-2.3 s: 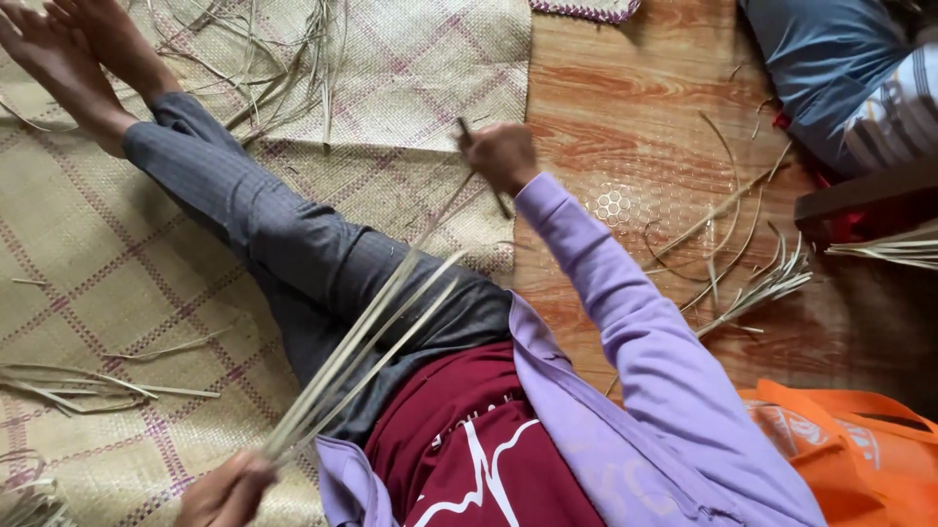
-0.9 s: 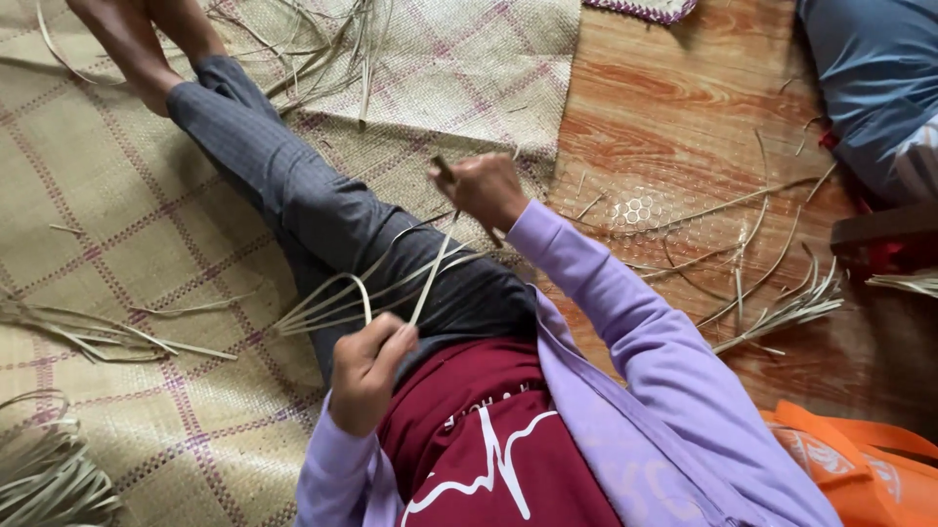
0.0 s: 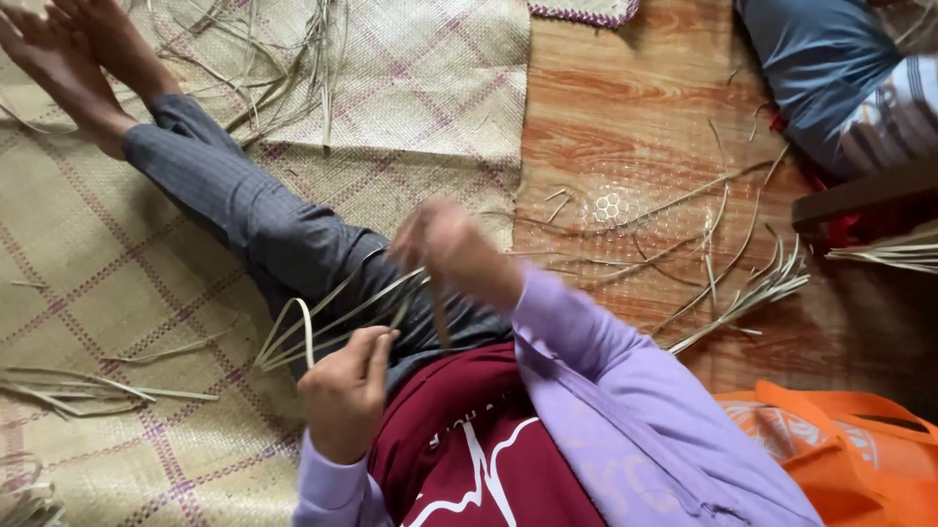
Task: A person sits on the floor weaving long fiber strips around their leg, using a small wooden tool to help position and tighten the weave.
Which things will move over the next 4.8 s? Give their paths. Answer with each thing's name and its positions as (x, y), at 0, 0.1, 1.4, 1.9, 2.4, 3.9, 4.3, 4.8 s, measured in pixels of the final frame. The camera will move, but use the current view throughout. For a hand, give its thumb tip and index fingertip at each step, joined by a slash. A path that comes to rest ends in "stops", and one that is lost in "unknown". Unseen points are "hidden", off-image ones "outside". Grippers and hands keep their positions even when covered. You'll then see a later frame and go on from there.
small flat wooden stick tool: (435, 293) (414, 324) (461, 205) (406, 310) (502, 177) (469, 270) (425, 278) (427, 271)
bunch of long pale fiber strips: (330, 319) (324, 326) (356, 305) (331, 334) hidden (340, 309) (326, 319) (303, 341)
left hand: (382, 339)/(388, 333) (396, 335)/(391, 339) (351, 357)/(354, 356) (403, 346)/(403, 347) unknown
right hand: (389, 250)/(397, 238) (368, 307)/(389, 312) (450, 151)/(456, 159) (363, 295)/(399, 301) (487, 147)/(496, 152) (451, 226)/(475, 265) (409, 257)/(426, 290) (411, 260)/(419, 292)

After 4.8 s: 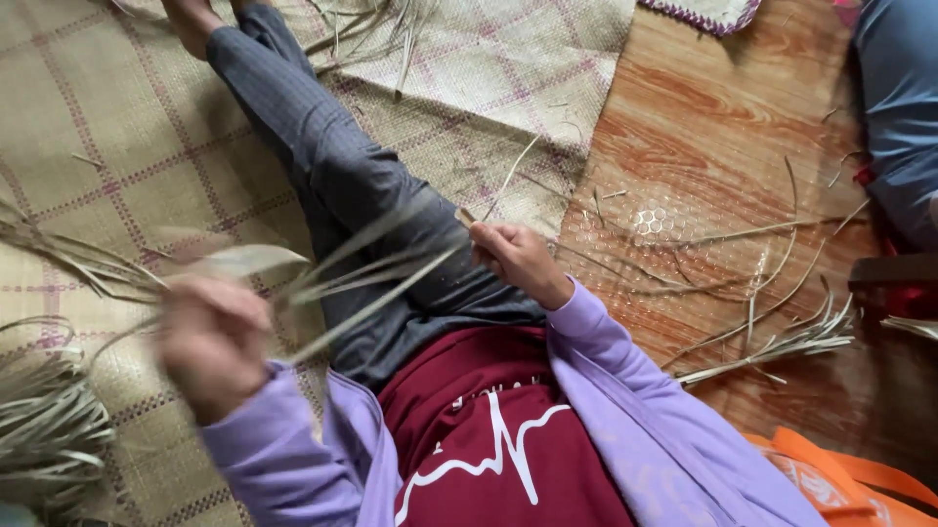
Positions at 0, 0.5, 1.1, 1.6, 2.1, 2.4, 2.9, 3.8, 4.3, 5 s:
small flat wooden stick tool: (488, 242) (470, 256) (514, 249) (565, 217) (468, 256) (507, 197) (477, 269) (539, 168) (488, 235) (493, 252)
bunch of long pale fiber strips: (359, 278) (361, 248) (369, 242) (369, 240) (375, 236) (377, 233) (376, 234) (386, 229) (387, 227) (376, 233)
left hand: (191, 275)/(201, 259) (409, 266)/(409, 248) (395, 263)/(397, 269) (395, 262)/(398, 270) (458, 276)/(449, 290) (458, 295)/(456, 305) (453, 278)/(449, 283) (424, 307)/(424, 314) (442, 310)/(446, 318) (447, 243)/(454, 243)
right hand: (477, 226)/(475, 260) (457, 239)/(458, 273) (508, 206)/(525, 250) (534, 196)/(532, 204) (435, 243)/(462, 260) (480, 164)/(506, 198) (456, 227)/(458, 247) (520, 130)/(528, 145) (458, 195)/(479, 218) (459, 228)/(455, 232)

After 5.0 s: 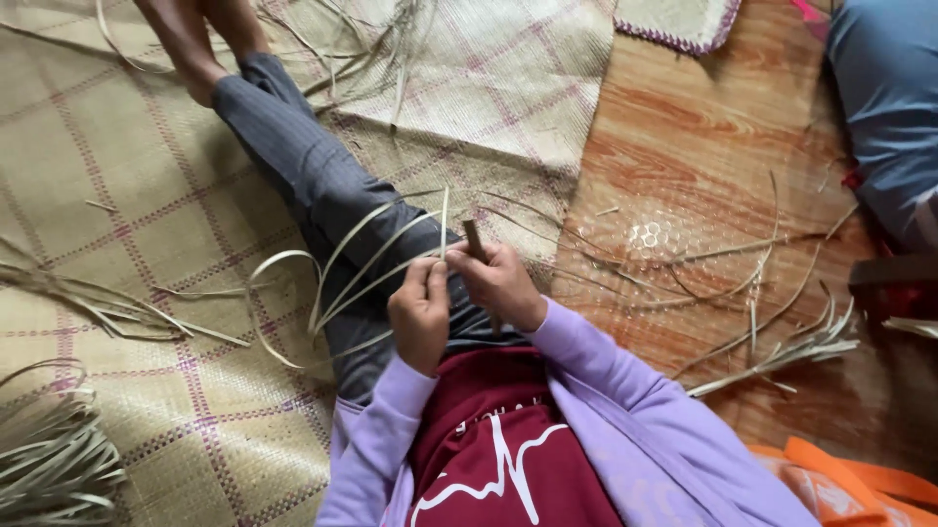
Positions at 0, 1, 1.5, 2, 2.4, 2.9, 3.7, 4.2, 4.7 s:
small flat wooden stick tool: (484, 275) (531, 177) (550, 152) (478, 227) (465, 245) (430, 296) (475, 369) (538, 358) (576, 345)
bunch of long pale fiber strips: (369, 263) (383, 263) (385, 251) (366, 263) (336, 268) (323, 277) (345, 265) (343, 266) (328, 287)
left hand: (438, 270)/(445, 269) (473, 322)/(472, 330) (452, 358)/(454, 367) (420, 252)/(430, 257) (423, 249)/(429, 238) (369, 222)/(372, 215) (265, 173)/(271, 166) (225, 185)/(229, 177) (177, 197)/(196, 207)
right hand: (449, 254)/(446, 258) (529, 142)/(512, 142) (555, 120)/(539, 118) (446, 205)/(453, 223) (429, 235)/(427, 247) (413, 302)/(421, 299) (463, 390)/(467, 391) (522, 385)/(536, 381) (575, 348)/(565, 368)

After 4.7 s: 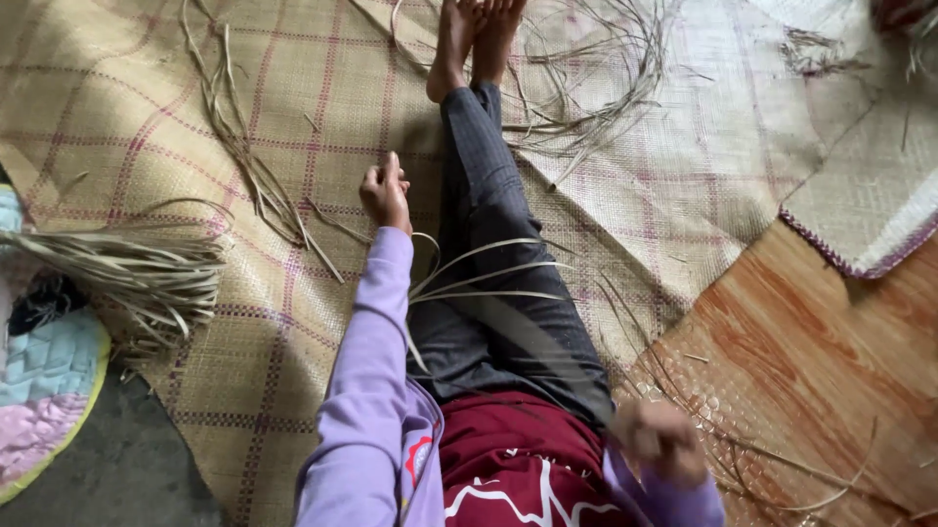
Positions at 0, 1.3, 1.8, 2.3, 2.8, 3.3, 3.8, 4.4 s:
small flat wooden stick tool: (657, 442) (547, 448) (617, 491) (608, 357) (602, 333) (692, 338) (573, 363) (601, 343)
bunch of long pale fiber strips: (476, 278) (484, 268) (469, 259) (480, 251) (498, 252) (521, 259) (545, 264) (536, 263)
left hand: (393, 160)/(398, 173) (472, 205)/(483, 201) (424, 194)/(431, 192) (412, 215)/(402, 210) (558, 326)/(557, 332) (517, 339)/(517, 337) (538, 369)/(541, 365) (542, 383)/(543, 390)
right hand: (660, 441)/(631, 459) (527, 453)/(531, 454) (603, 524)/(614, 515) (581, 335)/(578, 358) (597, 300)/(586, 296) (705, 303)/(685, 310) (565, 334)/(570, 342) (594, 297)/(599, 318)

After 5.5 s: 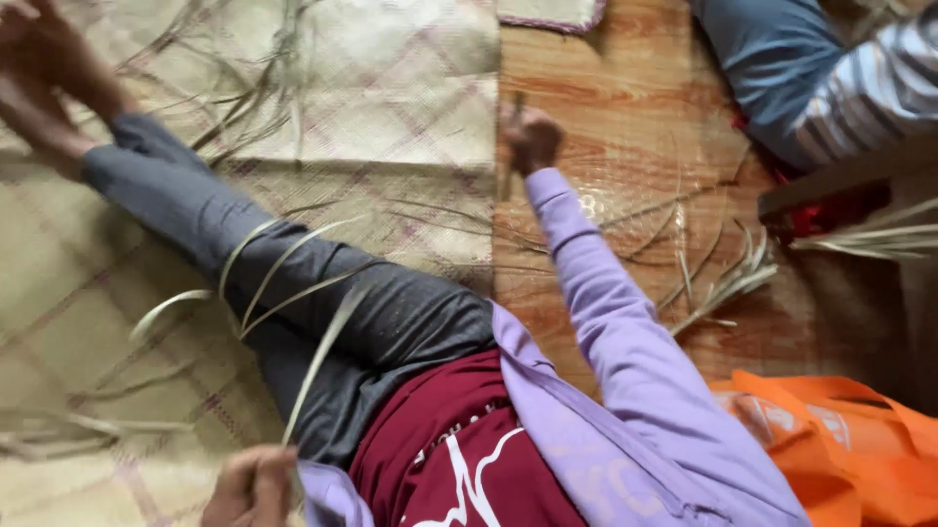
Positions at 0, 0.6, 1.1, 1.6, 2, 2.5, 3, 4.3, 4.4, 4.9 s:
small flat wooden stick tool: (511, 146) (389, 356) (438, 221) (507, 168) (395, 308) (392, 303) (430, 274) (500, 235) (443, 266) (396, 319)
bunch of long pale fiber strips: (293, 271) (282, 283) (277, 284) (262, 290) (249, 294) (243, 290) (247, 297) (242, 303) (243, 296) (240, 294)
left hand: (299, 446)/(306, 448) (380, 381)/(379, 375) (345, 456)/(354, 464) unknown
right hand: (504, 121)/(512, 135) (345, 355)/(359, 347) (407, 187)/(436, 209) (480, 160)/(493, 171) (389, 304)/(394, 318) (378, 286)/(392, 313) (419, 267)/(424, 282) (495, 183)/(511, 225) (437, 268)/(454, 294) (365, 292)/(382, 298)

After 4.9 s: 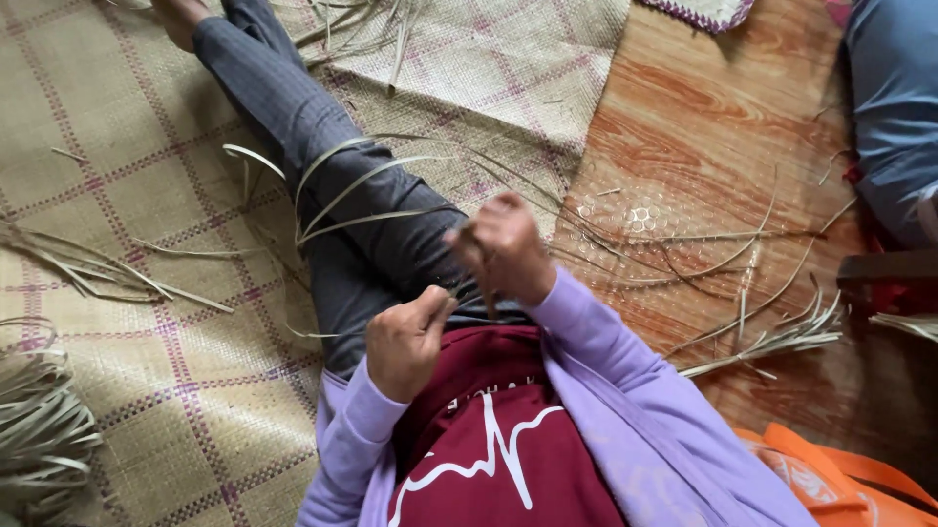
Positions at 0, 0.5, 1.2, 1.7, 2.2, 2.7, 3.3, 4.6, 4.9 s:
small flat wooden stick tool: (479, 268) (562, 204) (558, 213) (476, 263) (496, 253) (550, 191) (616, 185) (622, 191) (549, 266)
bunch of long pale fiber strips: (352, 190) (347, 188) (344, 187) (347, 188) (358, 181) (355, 185) (361, 180) stops
left hand: (449, 305)/(449, 313) (437, 309)/(438, 318) (404, 265)/(415, 252) (446, 263)/(451, 244) (453, 289)/(461, 301) (410, 333)/(417, 349) (352, 336)/(363, 332) (326, 362)/(338, 368) (425, 287)/(438, 293)
right hand: (460, 231)/(471, 243) (556, 151)/(560, 177) (568, 157)/(562, 170) (452, 212)/(475, 249) (468, 216)/(489, 233) (534, 146)/(551, 174) (626, 131)/(630, 162) (619, 145)/(616, 168) (540, 236)/(525, 253)

